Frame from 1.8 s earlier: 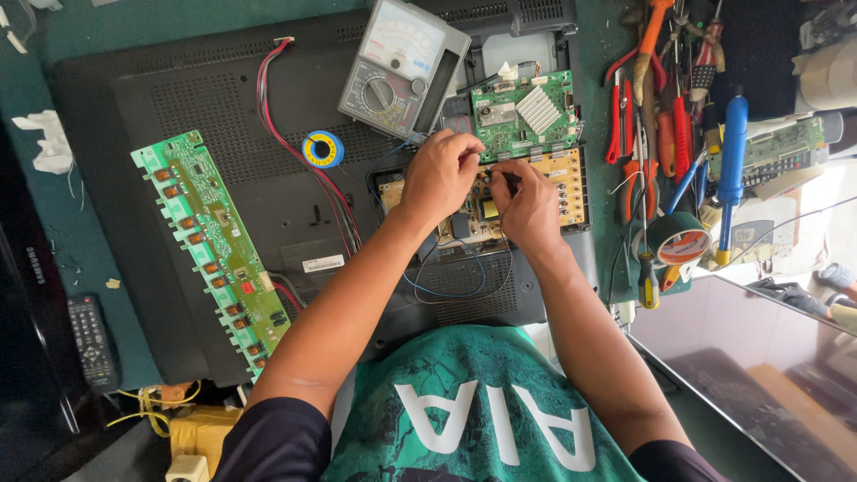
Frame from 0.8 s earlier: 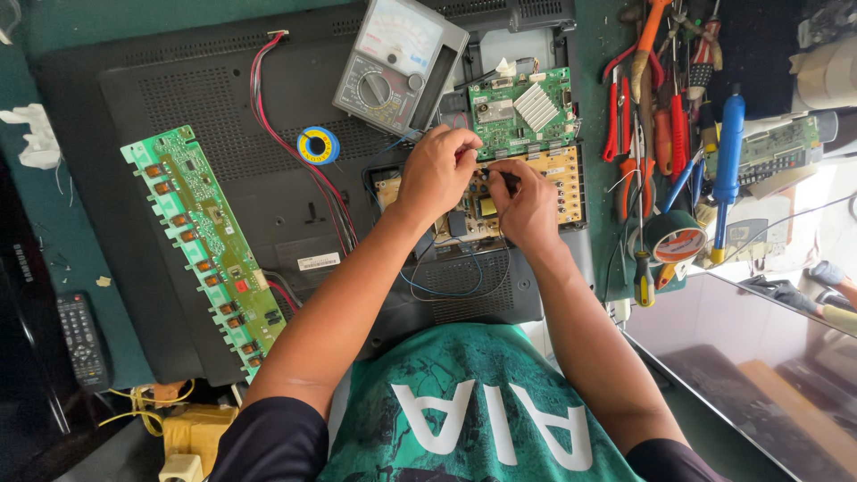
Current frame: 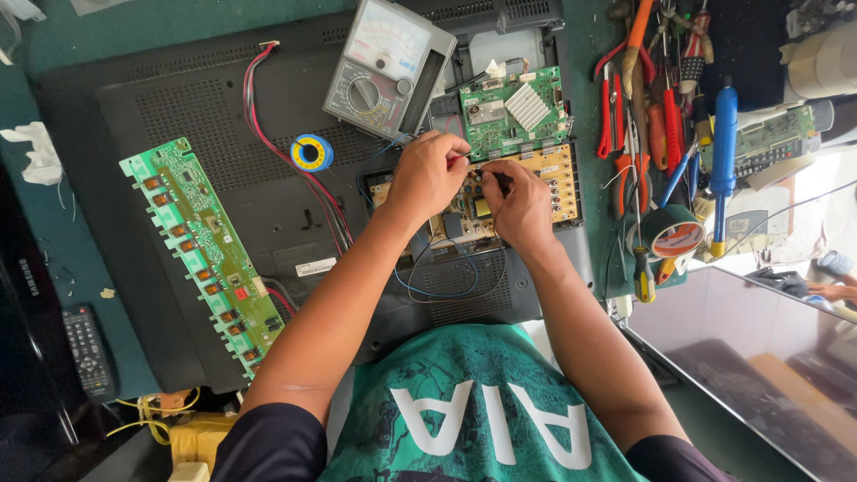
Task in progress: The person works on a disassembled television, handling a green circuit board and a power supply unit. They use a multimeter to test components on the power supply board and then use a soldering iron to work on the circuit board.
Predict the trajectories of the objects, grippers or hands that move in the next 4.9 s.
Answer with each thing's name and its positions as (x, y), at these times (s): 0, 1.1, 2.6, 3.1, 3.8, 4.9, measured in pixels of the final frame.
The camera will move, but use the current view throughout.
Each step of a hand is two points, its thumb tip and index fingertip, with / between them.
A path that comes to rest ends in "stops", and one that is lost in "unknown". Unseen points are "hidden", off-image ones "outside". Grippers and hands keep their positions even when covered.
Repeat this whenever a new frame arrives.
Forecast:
grey analog multimeter: (388, 72) (388, 72) (388, 72) (388, 72) (388, 72) (366, 51)
red multimeter probe: (458, 157) (457, 159) (454, 155) (427, 182) (388, 342) (393, 452)
black multimeter probe: (502, 181) (501, 181) (509, 184) (566, 277) (417, 333) (367, 414)
left hand: (463, 161)/(466, 152) (465, 161)/(469, 154) (466, 162)/(468, 154) (430, 185)/(433, 170) (420, 343)/(415, 323) (387, 428)/(371, 399)
right hand: (486, 174)/(483, 170) (486, 174)/(483, 170) (492, 177)/(490, 173) (553, 274)/(552, 263) (417, 353)/(406, 341) (400, 38)/(417, 43)

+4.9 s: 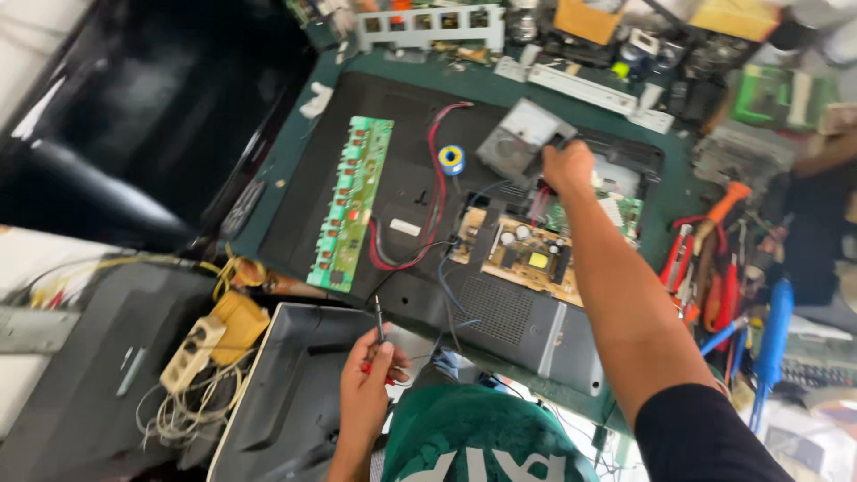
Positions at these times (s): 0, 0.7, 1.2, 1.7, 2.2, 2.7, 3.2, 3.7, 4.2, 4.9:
grey analog multimeter: (525, 142) (403, 199) (384, 197) stops
red multimeter probe: (375, 371) (296, 353) hidden hidden hidden hidden hidden hidden hidden hidden
black multimeter probe: (380, 329) (306, 335) (325, 330) hidden hidden hidden hidden hidden hidden hidden
left hand: (386, 347)/(388, 326) (314, 349)/(300, 340) (332, 339)/(329, 328) (338, 355)/(332, 343) (524, 234)/(539, 224) (543, 217)/(546, 216) (544, 216)/(550, 213) (517, 216)/(523, 215) (510, 221)/(513, 220) (520, 186)/(534, 186)
right hand: (550, 147)/(559, 158) (428, 199)/(443, 181) (406, 201)/(414, 199) (517, 318)/(517, 311) (547, 343)/(545, 331) (578, 350)/(571, 341) (595, 257)/(595, 256) (542, 229)/(549, 226) (546, 239)/(556, 235) (558, 203)/(555, 215)

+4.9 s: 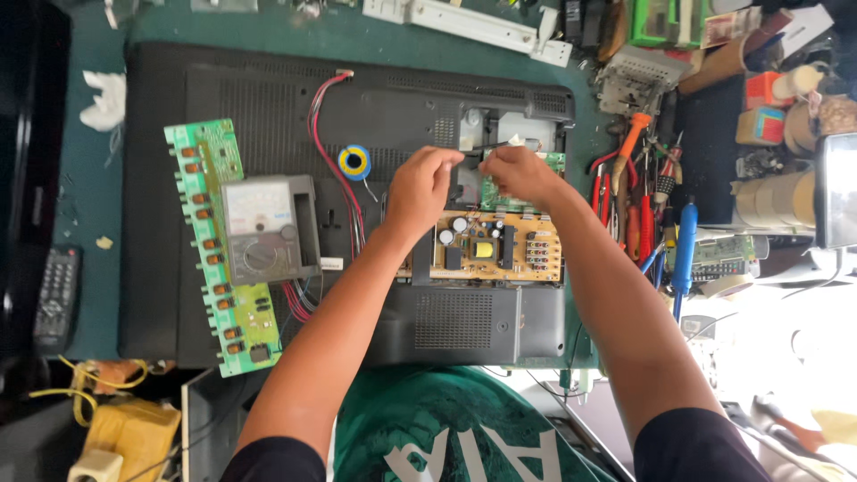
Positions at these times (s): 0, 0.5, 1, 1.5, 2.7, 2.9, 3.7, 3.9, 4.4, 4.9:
blue and yellow solder spool: (354, 162) (354, 162) (354, 162) (354, 162) (354, 162) (354, 162) (354, 162) (354, 162) (362, 160) (384, 208)
orange soldering iron: (632, 135) (632, 135) (632, 135) (632, 135) (632, 135) (638, 130) (783, 271) (781, 360) (658, 371) (640, 331)
blue-handled cutting pliers: (655, 260) (655, 260) (657, 255) (663, 210) hidden hidden (631, 260) stops
left hand: (447, 164)/(462, 160) (487, 174)/(488, 168) (488, 161)/(486, 153) (491, 166)/(490, 156) (487, 167)/(489, 159) (479, 161)/(479, 157) (478, 156)/(483, 146) (479, 158)/(482, 146) (369, 171)/(365, 140) (399, 205)/(392, 187)
right hand: (487, 167)/(484, 179) (521, 166)/(521, 178) (630, 259)/(648, 268) (686, 214)/(662, 218) (632, 196)/(642, 197) (625, 147)/(636, 150) (792, 302)/(794, 252) (734, 381)/(782, 349) (676, 392)/(660, 358) (621, 343)/(623, 324)

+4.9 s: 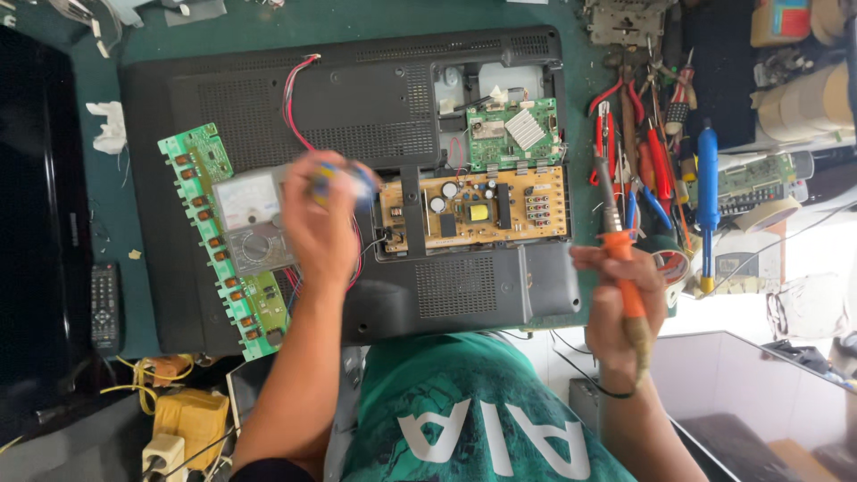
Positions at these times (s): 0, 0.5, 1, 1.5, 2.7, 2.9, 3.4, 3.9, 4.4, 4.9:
blue and yellow solder spool: (337, 183) (457, 265) (451, 229) (426, 186) (434, 191) stops
orange soldering iron: (625, 274) (564, 250) (557, 197) (582, 134) (547, 130) stops
left hand: (350, 179)/(344, 162) (494, 282)/(482, 252) (478, 224)/(478, 213) (451, 182)/(439, 185) stops
right hand: (605, 289)/(609, 270) (527, 267)/(557, 254) (533, 225)/(553, 204) (578, 138)/(587, 135) (549, 131)/(550, 131) stops

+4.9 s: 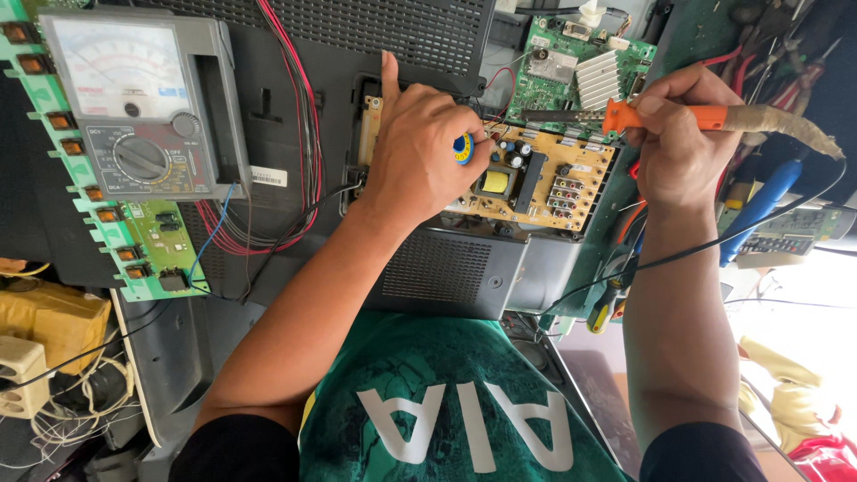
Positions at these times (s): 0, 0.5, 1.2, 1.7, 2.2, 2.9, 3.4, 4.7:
blue and yellow solder spool: (462, 149) (463, 148) (459, 145) (458, 148) (462, 146) (464, 146) (466, 145) outside
orange soldering iron: (664, 118) (678, 115) (828, 85) (748, 152) (655, 147) (653, 145) (654, 144) (767, 233)
left hand: (489, 136)/(471, 149) (487, 138)/(471, 146) (488, 149)/(474, 145) (484, 142)/(470, 148) (488, 137)/(472, 145) (493, 137)/(474, 144) (493, 137)/(475, 142) (546, 10)/outside
right hand: (650, 110)/(647, 111) (666, 107)/(665, 113) (843, 63)/(837, 68) (754, 144)/(739, 142) (645, 131)/(640, 133) (640, 128)/(636, 131) (641, 128)/(636, 131) (774, 223)/(766, 233)

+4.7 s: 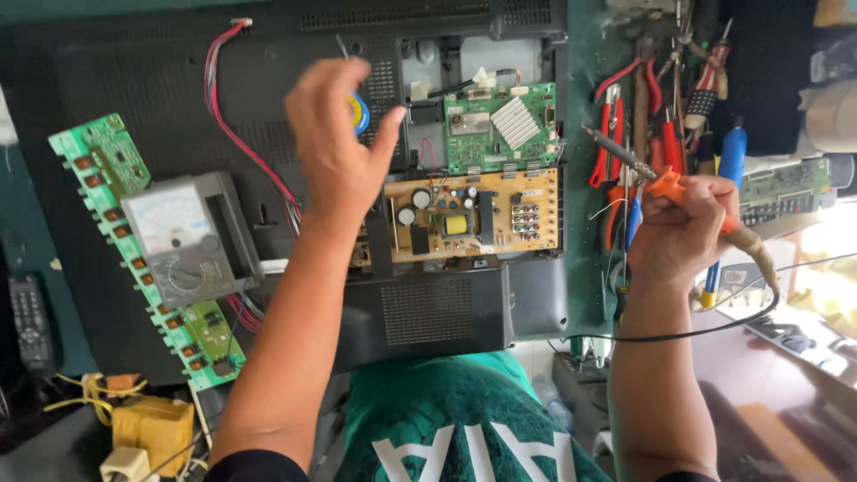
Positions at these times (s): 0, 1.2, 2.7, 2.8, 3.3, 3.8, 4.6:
orange soldering iron: (690, 202) (669, 236) (514, 254) (512, 252) (509, 249) (508, 245) (515, 249)
left hand: (397, 104)/(366, 71) (442, 129)/(442, 131) (422, 168)/(419, 171) stops
right hand: (689, 192)/(690, 203) (671, 223)/(664, 227) (511, 249)/(516, 241) (509, 246)/(513, 240) (503, 240)/(507, 235) (503, 239)/(506, 233) (512, 242)/(515, 236)

